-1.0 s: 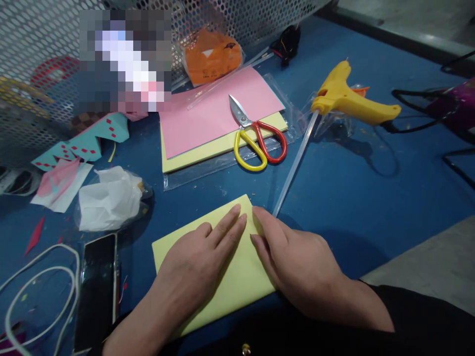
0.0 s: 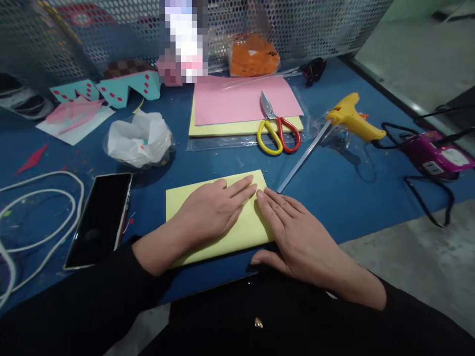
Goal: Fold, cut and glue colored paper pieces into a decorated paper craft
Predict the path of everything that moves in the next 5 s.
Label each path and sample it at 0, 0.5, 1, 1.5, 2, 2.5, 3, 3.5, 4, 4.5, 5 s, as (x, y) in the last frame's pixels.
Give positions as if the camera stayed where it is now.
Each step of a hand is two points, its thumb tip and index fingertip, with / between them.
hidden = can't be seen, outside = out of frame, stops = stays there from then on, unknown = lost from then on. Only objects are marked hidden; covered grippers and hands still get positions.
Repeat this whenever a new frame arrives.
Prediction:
folded yellow paper sheet: (234, 232) (229, 235) (240, 225) (231, 233) (227, 236) (231, 243) (219, 209) (215, 209) (217, 224) (220, 212) (220, 220)
left hand: (243, 206)/(255, 189) (244, 207)/(256, 189) (241, 211)/(258, 190) (243, 213)/(258, 190) (243, 212)/(258, 189) (248, 218)/(254, 192) (240, 225)/(234, 194) (246, 258)/(239, 218) (217, 295)/(191, 244) (241, 289)/(227, 236) (216, 301)/(196, 247)
right hand: (247, 255)/(256, 200) (260, 298)/(256, 242) (203, 338)/(195, 258) outside/(152, 291) (272, 308)/(251, 249) (260, 276)/(257, 219) (225, 279)/(241, 196) (232, 285)/(243, 199) (230, 278)/(240, 199) (226, 336)/(212, 237) (270, 275)/(264, 225)

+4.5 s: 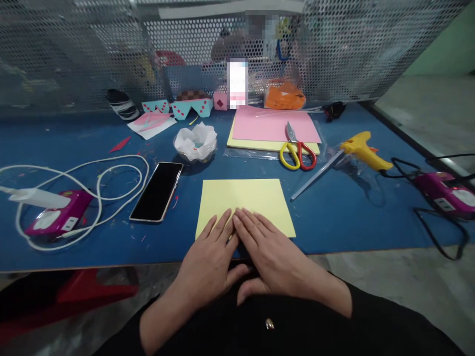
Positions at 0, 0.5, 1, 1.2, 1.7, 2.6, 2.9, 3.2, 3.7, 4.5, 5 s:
folded yellow paper sheet: (243, 201) (243, 207) (242, 204) (241, 202) (225, 213) (231, 205) (233, 205) (234, 202) stops
left hand: (250, 267)/(245, 221) (229, 269)/(223, 220) (249, 244)/(252, 223) (253, 233)/(259, 221) (218, 246)/(233, 238) (227, 217)/(225, 224) (228, 205)/(221, 216) (227, 200)/(220, 211) (227, 198)/(221, 205) (225, 195)/(222, 200) (223, 196)/(221, 200)
right hand: (235, 292)/(235, 217) (277, 263)/(277, 219) (287, 235)/(275, 218) (280, 227)/(269, 223) (272, 217)/(262, 217) (276, 217)/(271, 217) (274, 215)/(274, 213) (275, 212)/(274, 211) (277, 206)/(276, 210) stops

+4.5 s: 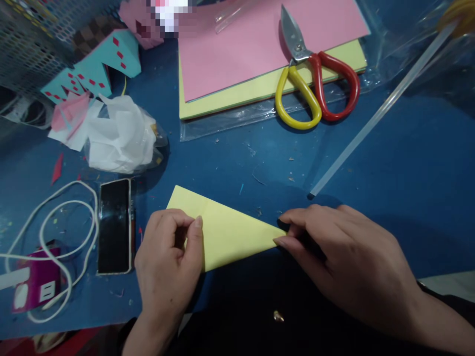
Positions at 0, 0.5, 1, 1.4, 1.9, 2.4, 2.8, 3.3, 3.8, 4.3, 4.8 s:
folded yellow paper sheet: (215, 229) (216, 230) (218, 231) (220, 225) (221, 224) (203, 228) (201, 229) (201, 228) (200, 231) (199, 234) (191, 236)
left hand: (197, 220)/(195, 229) (196, 220)/(194, 230) (200, 222)/(206, 217) (223, 241)/(217, 216) (227, 234)/(223, 218) (262, 274)/(257, 232) (269, 285)/(265, 235) (261, 275)/(263, 234) (266, 279)/(265, 234) (273, 284)/(266, 233) (272, 282)/(263, 235)
right hand: (283, 231)/(283, 227) (284, 229)/(283, 228) (286, 227)/(282, 227) (285, 230)/(284, 226) (283, 233)/(284, 226) (282, 231)/(282, 225) (283, 232)/(283, 225) (290, 230)/(290, 224) (305, 273)/(289, 245) (302, 290)/(284, 249) (290, 310)/(270, 251)

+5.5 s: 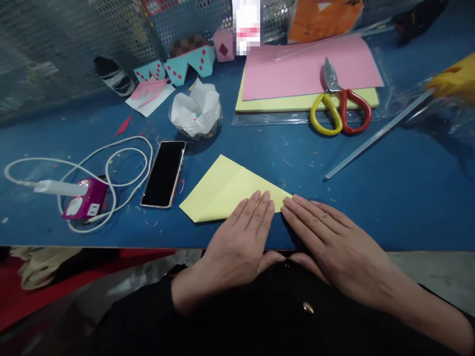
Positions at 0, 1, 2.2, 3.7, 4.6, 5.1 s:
folded yellow paper sheet: (226, 191) (221, 188) (229, 191) (229, 191) (229, 195) (233, 200)
scissors with red and yellow handles: (336, 95) (336, 95) (336, 95) (336, 95) (336, 95) (348, 75)
left hand: (287, 258)/(272, 205) (291, 250)/(274, 189) (239, 255)/(223, 207) (245, 255)/(228, 214) (200, 230)/(191, 210) (220, 222)/(206, 225)
right hand: (291, 251)/(282, 213) (287, 245)/(281, 212) (267, 260)/(266, 206) (225, 294)/(225, 215) (305, 243)/(299, 204) unknown

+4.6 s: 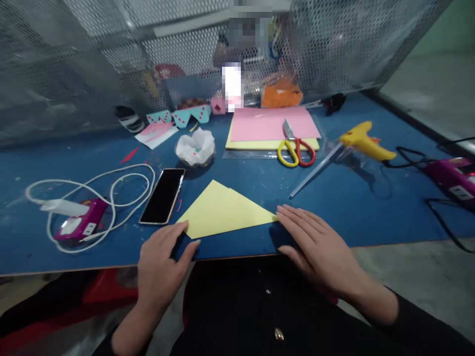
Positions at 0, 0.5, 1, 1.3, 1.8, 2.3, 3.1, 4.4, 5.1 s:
folded yellow paper sheet: (221, 211) (224, 214) (183, 127) (190, 166) (191, 168) (190, 170) (201, 176) (207, 179) (208, 177)
scissors with red and yellow handles: (293, 141) (298, 130) (304, 118) (292, 170) (279, 181) (305, 222) (289, 222) (286, 223) (285, 225)
left hand: (195, 241)/(189, 225) (214, 233)/(202, 236) (184, 160)/(183, 160) (226, 176)/(221, 178) (233, 175)/(229, 175) (224, 175)/(223, 174) (234, 183)/(235, 182) (240, 186)/(242, 186) (241, 187)/(242, 186)

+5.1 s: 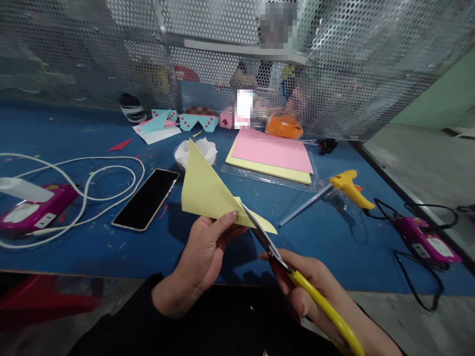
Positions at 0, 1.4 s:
right hand: (299, 307)/(271, 286) (302, 318)/(269, 286)

